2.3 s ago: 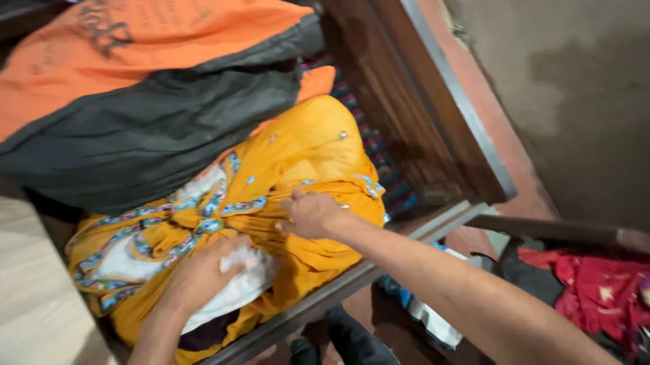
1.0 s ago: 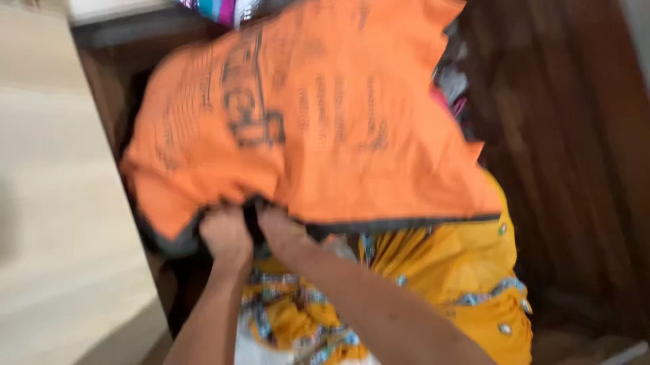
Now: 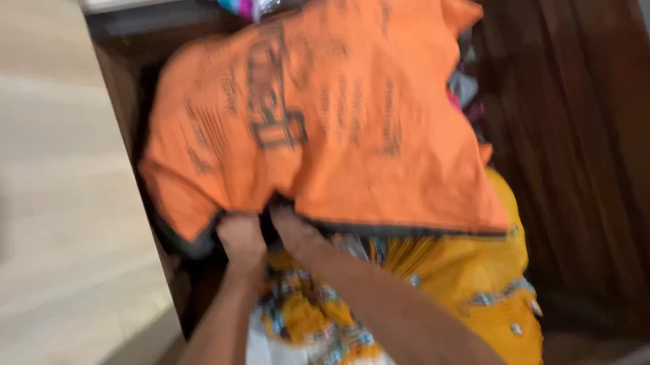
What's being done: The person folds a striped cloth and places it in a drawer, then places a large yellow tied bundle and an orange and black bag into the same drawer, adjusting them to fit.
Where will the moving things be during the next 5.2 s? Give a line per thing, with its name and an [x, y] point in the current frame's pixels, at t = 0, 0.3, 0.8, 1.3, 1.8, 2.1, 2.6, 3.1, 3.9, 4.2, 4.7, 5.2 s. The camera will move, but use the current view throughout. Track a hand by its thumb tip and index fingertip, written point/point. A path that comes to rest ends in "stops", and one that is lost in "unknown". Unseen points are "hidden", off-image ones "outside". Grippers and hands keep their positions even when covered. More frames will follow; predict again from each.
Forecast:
orange and black bag: [310, 132] [313, 111] [289, 147] [303, 150] [321, 136] [339, 144] [336, 130] [355, 117] [319, 134] [320, 122] [309, 126] [308, 131]
left hand: [243, 215]/[243, 218] [239, 220]/[229, 208] [307, 215]/[298, 132] [326, 206]/[311, 139] [329, 206]/[313, 137] [365, 198]/[342, 140] [349, 160]/[337, 74] [352, 145]/[329, 62] [340, 125]/[337, 51] [302, 140]/[268, 104] [284, 163]/[251, 126] [281, 160]/[252, 122]
right hand: [284, 218]/[275, 204] [308, 214]/[301, 182] [326, 186]/[332, 125] [336, 188]/[342, 137] [368, 141]/[376, 80] [364, 139]/[375, 84] [366, 146]/[371, 87] [368, 99]/[391, 78] [350, 73]/[372, 62] [343, 90]/[363, 49] [283, 168]/[282, 132] [282, 163]/[284, 127]

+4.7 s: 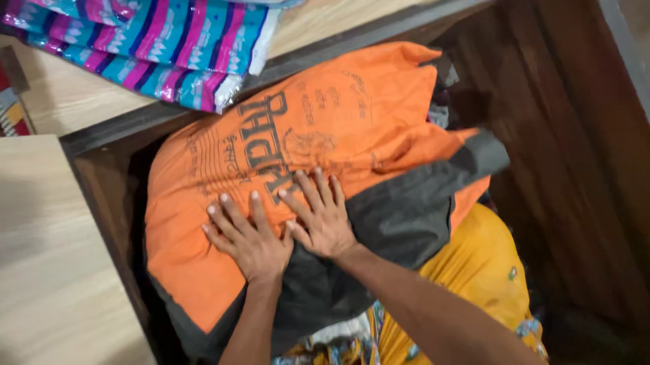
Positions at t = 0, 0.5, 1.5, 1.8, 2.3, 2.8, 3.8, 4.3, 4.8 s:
orange and black bag: [305, 193] [304, 189] [312, 212] [297, 211] [279, 215] [290, 209] [363, 293] stops
yellow tied cloth bundle: [437, 304] [437, 304] [437, 304] [437, 304] [437, 304] [437, 304] outside outside outside
left hand: [291, 220]/[254, 193] [288, 217]/[254, 188] [257, 272]/[224, 261] [249, 272]/[212, 258] [263, 345]/[233, 338] [261, 327]/[235, 322] outside outside outside
right hand: [289, 227]/[284, 193] [288, 221]/[285, 187] [285, 297]/[261, 261] [269, 296]/[250, 259] [299, 331]/[284, 300] [306, 310]/[296, 292] outside outside outside

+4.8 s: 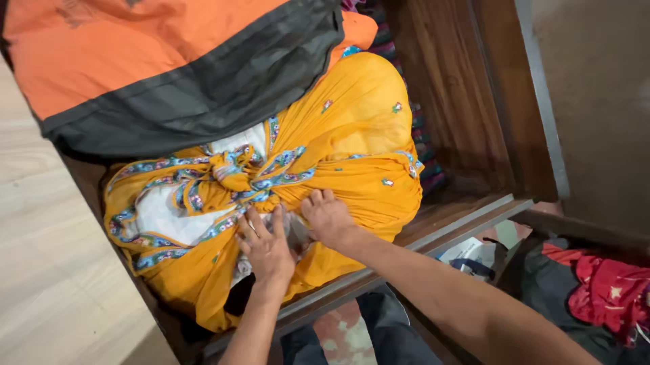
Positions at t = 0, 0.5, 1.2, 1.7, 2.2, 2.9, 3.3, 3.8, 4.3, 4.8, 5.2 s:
yellow tied cloth bundle: [269, 193] [276, 202] [285, 190] [292, 184] [315, 194] [304, 195] [313, 200] [309, 199] [293, 193] [312, 208] [327, 205]
left hand: [294, 248]/[277, 206] [289, 240]/[278, 217] [340, 273]/[304, 243] [342, 268]/[312, 253] [328, 274]/[324, 260] [316, 265]/[315, 256] [313, 269]/[306, 250] [329, 265]/[318, 249] [333, 266]/[329, 257] [348, 294]/[348, 289] [311, 257]/[307, 246]
right hand: [311, 235]/[308, 207] [302, 232]/[301, 221] [359, 260]/[342, 211] [353, 229]/[347, 214] [362, 241]/[355, 219] [355, 251]/[356, 239] [363, 252]/[364, 232] [363, 254]/[360, 246] [363, 252]/[362, 237] [369, 277]/[364, 258] [355, 254]/[362, 252]

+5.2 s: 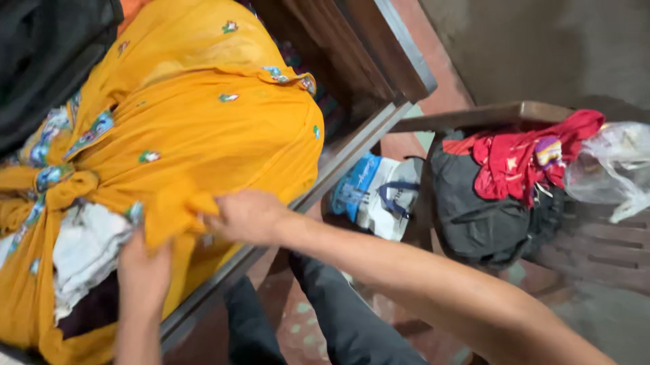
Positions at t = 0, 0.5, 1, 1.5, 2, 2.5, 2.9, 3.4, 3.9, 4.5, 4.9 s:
orange and black bag: [49, 56] [49, 56] [49, 56] [49, 56] [49, 56] [49, 56] outside outside outside outside outside
yellow tied cloth bundle: [142, 172] [155, 177] [171, 185] [177, 180] [185, 171] [203, 191] [301, 124] stops
left hand: [170, 239]/[167, 226] [189, 201]/[136, 164] [196, 196]/[169, 175] [79, 127]/[70, 134] [89, 121]/[46, 106] [88, 121]/[60, 113] [12, 52]/outside [79, 38]/[78, 34] [77, 18]/[82, 20] outside outside
right hand: [200, 220]/[223, 214] [243, 230]/[192, 156] [225, 192]/[193, 172] [118, 100]/[129, 77] [82, 93]/[86, 55] [89, 101]/[90, 71] outside [114, 4]/[169, 5] outside outside outside

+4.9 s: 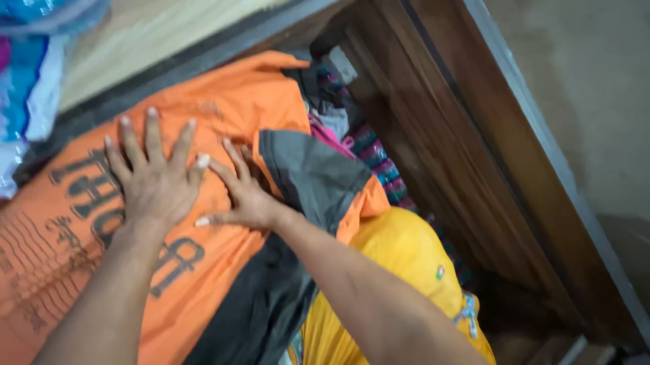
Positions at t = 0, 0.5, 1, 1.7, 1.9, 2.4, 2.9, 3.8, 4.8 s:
orange and black bag: [173, 228] [187, 231] [190, 240] [183, 221] [171, 232] [193, 215] stops
left hand: [203, 163]/[190, 124] [205, 163]/[192, 136] [208, 163]/[202, 138] [230, 160]/[217, 126] [257, 197]/[241, 154] [254, 187]/[244, 151] [245, 183]/[235, 153] [235, 179]/[223, 149] [233, 180]/[217, 149]
right hand: [204, 228]/[205, 159] [248, 158]/[269, 112] [246, 151]/[249, 124] [261, 203]/[287, 159] [258, 209]/[279, 171] [266, 193]/[289, 163] [259, 193]/[280, 163] [275, 191]/[281, 156] [235, 160]/[249, 127]

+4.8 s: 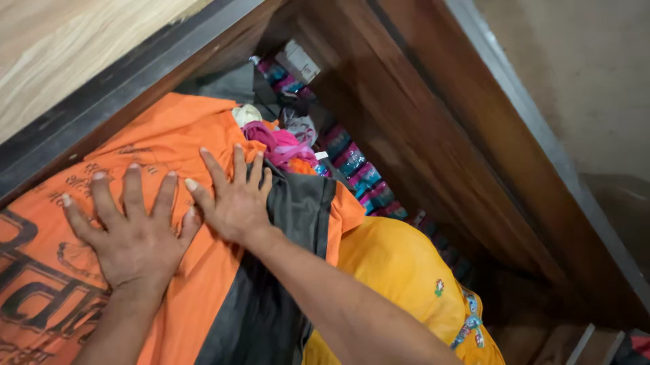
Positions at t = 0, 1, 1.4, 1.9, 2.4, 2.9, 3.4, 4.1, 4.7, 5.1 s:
orange and black bag: [162, 248] [72, 328] [47, 287] [22, 269] [15, 361] [22, 357] [31, 342] [20, 319] [27, 308] outside
left hand: [189, 214]/[166, 180] [19, 339]/outside outside outside outside outside outside outside outside outside
right hand: [190, 190]/[206, 150] [13, 343]/[18, 278] [4, 300]/outside outside outside outside outside outside outside outside

